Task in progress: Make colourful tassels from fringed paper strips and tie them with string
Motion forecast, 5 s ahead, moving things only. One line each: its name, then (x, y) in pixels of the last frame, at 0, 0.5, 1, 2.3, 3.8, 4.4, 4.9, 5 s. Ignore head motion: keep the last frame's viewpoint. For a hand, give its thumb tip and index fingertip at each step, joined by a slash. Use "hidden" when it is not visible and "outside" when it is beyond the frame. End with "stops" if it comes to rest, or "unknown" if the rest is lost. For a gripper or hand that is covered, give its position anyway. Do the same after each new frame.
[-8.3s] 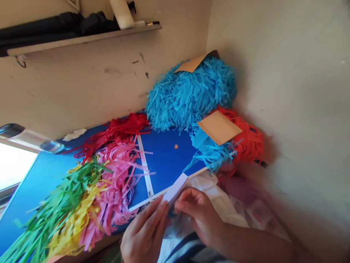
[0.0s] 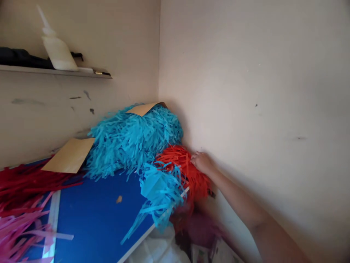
orange fringed paper strip: (183, 157) (188, 155) (178, 126) hidden (88, 241) (91, 218) (95, 246) (93, 247)
right hand: (192, 161)/(192, 164) (196, 148)/(194, 150) (184, 116)/(180, 115) unknown

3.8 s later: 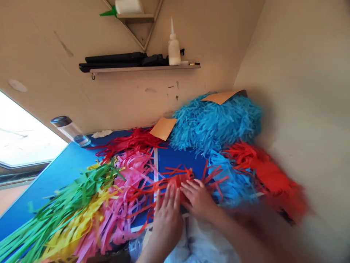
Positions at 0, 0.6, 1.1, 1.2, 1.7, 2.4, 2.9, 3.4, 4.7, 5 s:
orange fringed paper strip: (176, 183) (181, 169) (182, 188) (182, 188) (180, 194) (176, 192) (178, 191) (180, 188) (177, 185) (177, 187)
left hand: (173, 207)/(177, 188) (172, 178)/(177, 178) (169, 198)/(179, 193) (173, 199)/(182, 194) (172, 202)/(181, 194) (166, 190)/(167, 192) (167, 186)/(164, 191) (169, 189)/(170, 189) (170, 189)/(175, 188) (169, 190)/(173, 191)

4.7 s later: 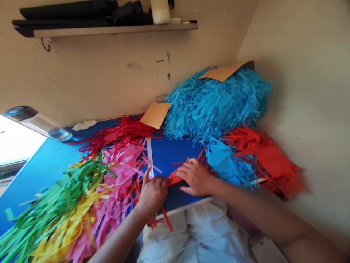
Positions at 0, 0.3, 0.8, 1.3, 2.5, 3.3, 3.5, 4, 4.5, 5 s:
left hand: (165, 183)/(171, 181) (165, 185)/(170, 185) (164, 183)/(164, 187) (164, 179)/(160, 187) (163, 186)/(168, 185) (164, 181)/(163, 186) (166, 183)/(171, 180) (168, 181)/(172, 181) (164, 188)/(167, 187) (168, 185)/(165, 189)
right hand: (181, 184)/(178, 176) (182, 177)/(181, 179) (184, 175)/(187, 177) (184, 173)/(189, 176) (183, 175)/(183, 178) (186, 173)/(189, 173) (184, 175)/(185, 175) (178, 177)/(179, 176) (185, 175)/(187, 176) (187, 175)/(189, 175)

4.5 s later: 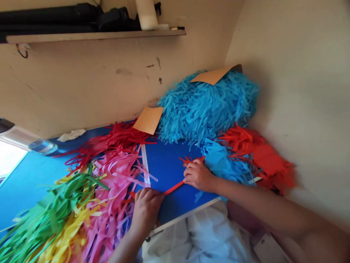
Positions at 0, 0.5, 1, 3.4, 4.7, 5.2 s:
left hand: (162, 197)/(165, 196) (166, 193)/(163, 198) (169, 192)/(173, 190) unknown
right hand: (183, 181)/(186, 181) (185, 180)/(188, 181) (181, 185)/(180, 182) (187, 144)/(184, 143) (182, 144)/(180, 145) (172, 139)/(169, 135)

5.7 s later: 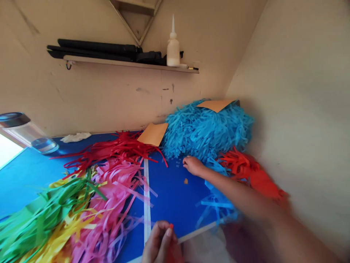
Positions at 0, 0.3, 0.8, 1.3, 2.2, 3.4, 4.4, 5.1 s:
orange fringed paper strip: (172, 241) outside outside (183, 254) outside outside outside outside
left hand: (169, 225)/(170, 230) (174, 227)/(171, 229) (175, 237)/(175, 240) (183, 249)/(184, 249) outside outside outside outside
right hand: (185, 165)/(183, 164) (188, 169)/(186, 170) (183, 236)/(175, 238) (191, 244)/(186, 234) (196, 258)/(198, 258) (200, 262)/outside outside (281, 222)/(269, 215)

